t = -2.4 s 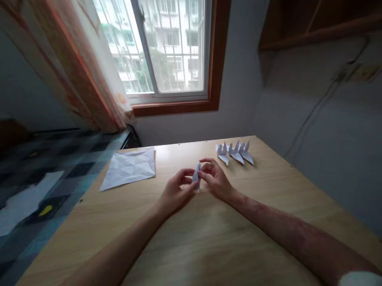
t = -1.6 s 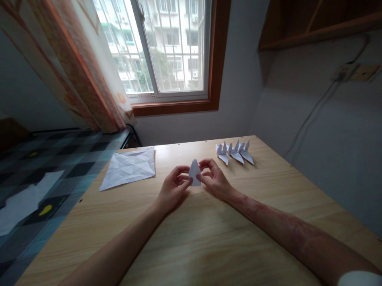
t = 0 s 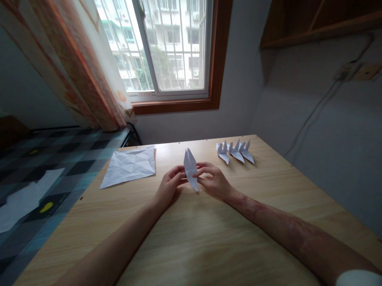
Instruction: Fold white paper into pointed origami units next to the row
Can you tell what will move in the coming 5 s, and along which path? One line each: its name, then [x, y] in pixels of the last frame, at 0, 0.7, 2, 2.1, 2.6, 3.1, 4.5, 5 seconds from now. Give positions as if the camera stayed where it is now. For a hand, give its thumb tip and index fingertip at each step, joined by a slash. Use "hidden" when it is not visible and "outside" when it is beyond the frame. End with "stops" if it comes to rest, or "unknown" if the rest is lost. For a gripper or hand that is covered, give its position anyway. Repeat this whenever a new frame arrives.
white origami crane: [191, 169] [196, 174] [194, 178] [194, 180] [193, 182] [192, 181] [195, 177] [192, 168]
left hand: [189, 173]/[191, 170] [196, 179]/[189, 174] [194, 177]/[190, 168] [195, 179]/[193, 170] [194, 178]/[195, 170] [193, 176]/[193, 169] [195, 176]/[193, 172] [188, 170]/[187, 168]
right hand: [194, 178]/[193, 178] [195, 175]/[195, 170] [201, 169]/[199, 166] [203, 167]/[201, 166] [204, 165]/[201, 168] [203, 168]/[203, 167] [205, 163]/[208, 159] [192, 176]/[193, 177]

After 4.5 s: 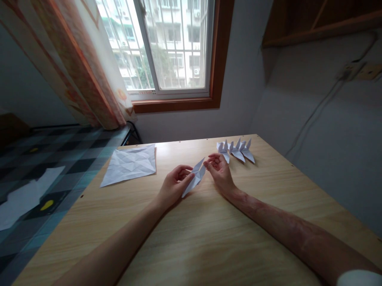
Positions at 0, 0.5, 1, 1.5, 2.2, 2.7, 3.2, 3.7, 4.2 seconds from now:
white origami crane: [196, 176] [192, 167] [195, 165] [194, 167] [190, 168] [200, 154] [210, 152] stops
left hand: [196, 174]/[194, 171] [189, 169]/[187, 166] [195, 174]/[191, 163] [186, 171]/[187, 173] [179, 170]/[182, 170] [179, 173]/[182, 166] [185, 176]/[186, 173] stops
right hand: [205, 162]/[209, 158] [193, 175]/[193, 176] [202, 169]/[203, 172] [204, 165]/[204, 167] [204, 165]/[203, 169] [207, 166]/[204, 159] [207, 169]/[207, 158] [207, 168]/[208, 157] [209, 168]/[210, 160]

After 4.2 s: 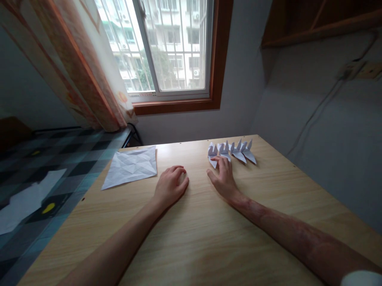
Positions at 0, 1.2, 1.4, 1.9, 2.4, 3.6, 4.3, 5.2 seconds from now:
creased white paper sheet: [133, 166] [133, 166] [133, 166] [133, 166] [133, 166] [133, 166] [133, 166] [183, 186]
left hand: [186, 178]/[187, 175] [187, 178]/[187, 175] [187, 178]/[187, 175] [187, 178]/[187, 175] [187, 178]/[187, 175] [187, 178]/[187, 175] [179, 173]/[180, 168] [205, 219]/[206, 196]
right hand: [210, 169]/[211, 161] [206, 174]/[207, 160] [206, 174]/[209, 159] [203, 177]/[204, 163] [204, 175]/[208, 157] [202, 180]/[200, 167] [197, 188]/[191, 178] [199, 184]/[193, 177]

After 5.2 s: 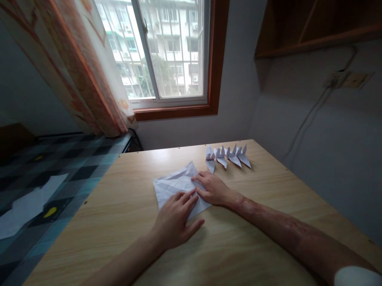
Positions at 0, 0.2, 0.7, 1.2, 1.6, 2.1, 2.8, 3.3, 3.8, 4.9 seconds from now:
creased white paper sheet: [180, 189] [187, 194] [192, 202] [189, 200] [193, 189] [193, 186] [192, 188] [193, 192] [193, 192] [192, 185]
left hand: [201, 221]/[202, 199] [195, 229]/[199, 207] [168, 194]/[177, 191] [172, 202]/[180, 194] [174, 212]/[176, 202] [174, 191]/[169, 198] [174, 191]/[177, 177] [183, 203]/[184, 192] [184, 204]/[183, 192] [180, 193]/[179, 189]
right hand: [196, 188]/[191, 181] [204, 189]/[195, 182] [215, 192]/[201, 187] [215, 201]/[205, 201] [213, 190]/[222, 198] [213, 183]/[211, 167] [211, 189]/[204, 181] [206, 205]/[199, 187] [205, 201]/[202, 189] [210, 187]/[203, 185]

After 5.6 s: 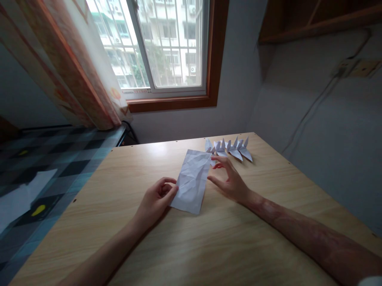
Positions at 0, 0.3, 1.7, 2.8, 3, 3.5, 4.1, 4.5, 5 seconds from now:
creased white paper sheet: [192, 181] [191, 186] [193, 184] [196, 188] [193, 189] [189, 188] stops
left hand: [180, 188]/[178, 187] [181, 192]/[178, 191] [189, 207]/[190, 195] [186, 205]/[194, 194] [184, 200]/[192, 192] [176, 190]/[172, 175] [179, 192]/[179, 180] [181, 199]/[191, 197] [191, 217]/[187, 204]
right hand: [210, 177]/[212, 159] [208, 188]/[202, 182] [204, 201]/[199, 185] [212, 181]/[206, 172] [206, 197]/[198, 192] [207, 194]/[196, 191] [206, 199]/[198, 190] [218, 199]/[199, 198] [207, 194]/[196, 185]

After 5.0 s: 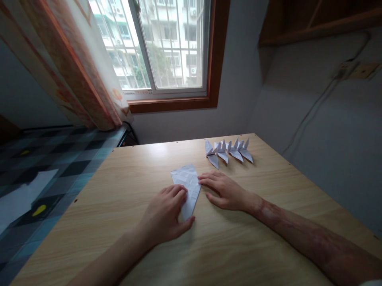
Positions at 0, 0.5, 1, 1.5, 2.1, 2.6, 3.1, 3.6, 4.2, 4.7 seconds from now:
left hand: [191, 218]/[188, 205] [180, 207]/[182, 210] [180, 188]/[181, 193] [179, 191]/[182, 189] [186, 203]/[190, 191] [184, 202]/[194, 189] [185, 201]/[194, 190] [188, 197]/[193, 191] [183, 178]/[189, 172] [184, 181]/[187, 176]
right hand: [208, 195]/[197, 185] [208, 199]/[200, 196] [208, 184]/[208, 176] [208, 181]/[209, 177] [206, 202]/[194, 191] [205, 202]/[194, 192] [207, 198]/[201, 198] [205, 198]/[198, 191] [200, 190]/[201, 181] [198, 181]/[193, 180]

